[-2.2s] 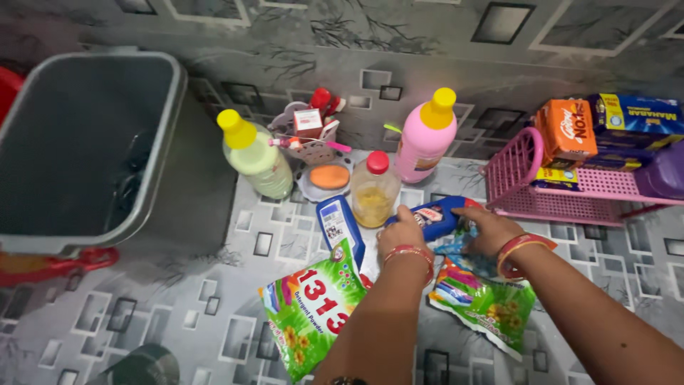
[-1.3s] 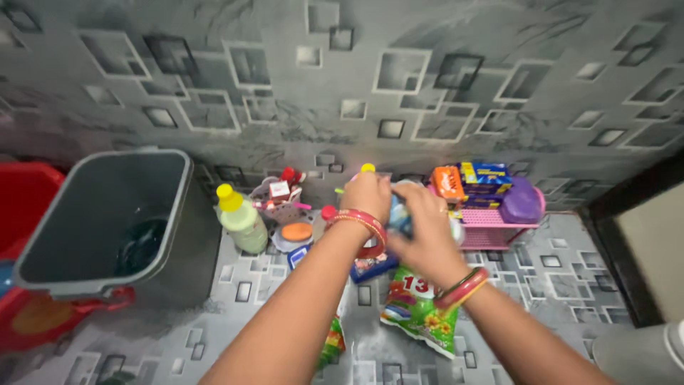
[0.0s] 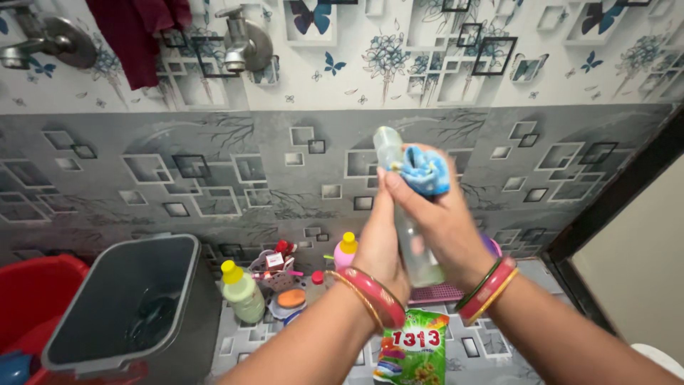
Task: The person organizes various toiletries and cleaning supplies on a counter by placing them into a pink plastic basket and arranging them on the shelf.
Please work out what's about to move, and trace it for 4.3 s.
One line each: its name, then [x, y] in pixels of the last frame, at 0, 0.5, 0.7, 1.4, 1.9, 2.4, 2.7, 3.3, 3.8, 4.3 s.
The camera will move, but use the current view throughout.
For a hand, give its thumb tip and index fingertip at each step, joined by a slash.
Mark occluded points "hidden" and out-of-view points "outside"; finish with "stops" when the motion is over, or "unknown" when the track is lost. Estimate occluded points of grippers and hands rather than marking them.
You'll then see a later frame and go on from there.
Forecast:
clear shampoo bottle with green label: [407, 212] [373, 166] [424, 190] [405, 161] [427, 185] [412, 170] [437, 179] [441, 176] [490, 214] [502, 243]
blue patterned cloth: [423, 172] [369, 202] [444, 141] [406, 172] [459, 148] [423, 172] [479, 157] [391, 175] [421, 212] [443, 250]
left hand: [379, 179]/[421, 180] [345, 137]/[405, 156] [419, 160]/[452, 175] [365, 141]/[427, 153] [425, 162]/[436, 151] [393, 149]/[422, 148] [444, 162]/[457, 157] [443, 218]/[426, 170] [450, 235]/[440, 206] [453, 255]/[453, 224]
right hand: [397, 179]/[407, 151] [370, 198]/[361, 152] [450, 137]/[456, 103] [404, 186]/[408, 137] [456, 151]/[448, 148] [420, 192]/[422, 151] [467, 152]/[488, 144] [453, 157]/[457, 134] [506, 214]/[499, 183] [519, 238]/[502, 216]

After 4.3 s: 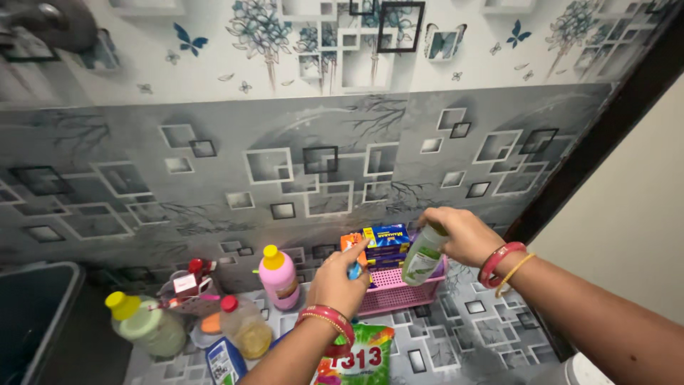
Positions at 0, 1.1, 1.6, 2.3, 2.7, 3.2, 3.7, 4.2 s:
clear shampoo bottle with green label: [424, 255] [417, 206] [424, 209] [419, 206] [420, 206] [427, 205] [425, 212] [427, 216]
blue patterned cloth: [355, 271] [375, 267] [378, 267] [380, 269] stops
left hand: [366, 276]/[367, 238] [385, 277]/[370, 245] [389, 277]/[374, 246] [393, 278]/[378, 251] [392, 279]/[377, 252] [392, 278]/[378, 253] stops
right hand: [442, 247]/[422, 224] [438, 202]/[422, 173] [416, 195]/[433, 178] [415, 188]/[434, 172] [421, 197]/[421, 170] [429, 194]/[431, 175] [424, 205]/[422, 178] [427, 208]/[422, 177]

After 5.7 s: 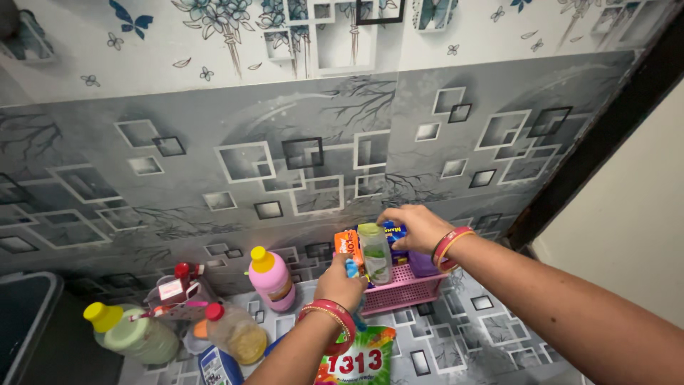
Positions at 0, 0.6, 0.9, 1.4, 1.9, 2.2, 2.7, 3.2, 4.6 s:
clear shampoo bottle with green label: [375, 255] [380, 254] [391, 253] [392, 248] [388, 244] [386, 242] [399, 252] [441, 237] [421, 204]
blue patterned cloth: [353, 273] [352, 281] [355, 281] [356, 275] [367, 269] [341, 274] [333, 279] [366, 280] [370, 273]
left hand: [365, 279]/[349, 258] [362, 285]/[350, 264] [366, 285]/[352, 264] [368, 280]/[351, 256] [347, 220]/[362, 227] [338, 254]/[332, 241] [340, 276]/[337, 264] [369, 288]/[372, 275] [381, 275]/[375, 256]
right hand: [396, 249]/[380, 223] [391, 239]/[374, 221] [404, 245]/[388, 226] [416, 238]/[395, 205] [355, 263]/[351, 244] [386, 227]/[383, 202] [401, 241]/[387, 226] [450, 217]/[437, 203] [432, 200]/[421, 170]

